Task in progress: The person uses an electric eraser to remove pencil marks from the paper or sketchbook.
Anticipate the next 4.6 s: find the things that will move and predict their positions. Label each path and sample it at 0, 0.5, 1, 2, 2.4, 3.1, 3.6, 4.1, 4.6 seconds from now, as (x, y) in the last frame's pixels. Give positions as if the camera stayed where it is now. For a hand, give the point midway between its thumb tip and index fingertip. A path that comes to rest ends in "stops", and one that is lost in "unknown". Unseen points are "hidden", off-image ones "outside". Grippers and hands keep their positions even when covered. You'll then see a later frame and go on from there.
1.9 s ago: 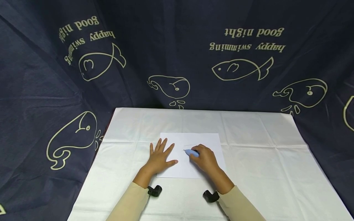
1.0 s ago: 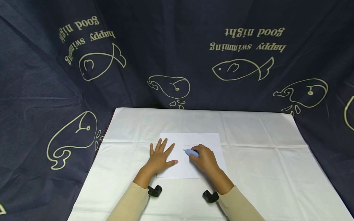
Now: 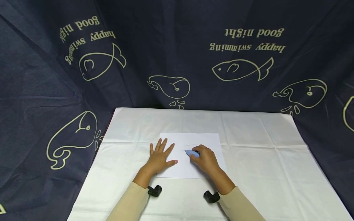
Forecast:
light blue electric eraser: (192, 153) (194, 153) (191, 153) (194, 152) (194, 152) (195, 152) (202, 150) (204, 148) (204, 148)
right hand: (194, 154) (196, 154) (194, 154) (197, 153) (196, 153) (197, 153) (205, 151) stops

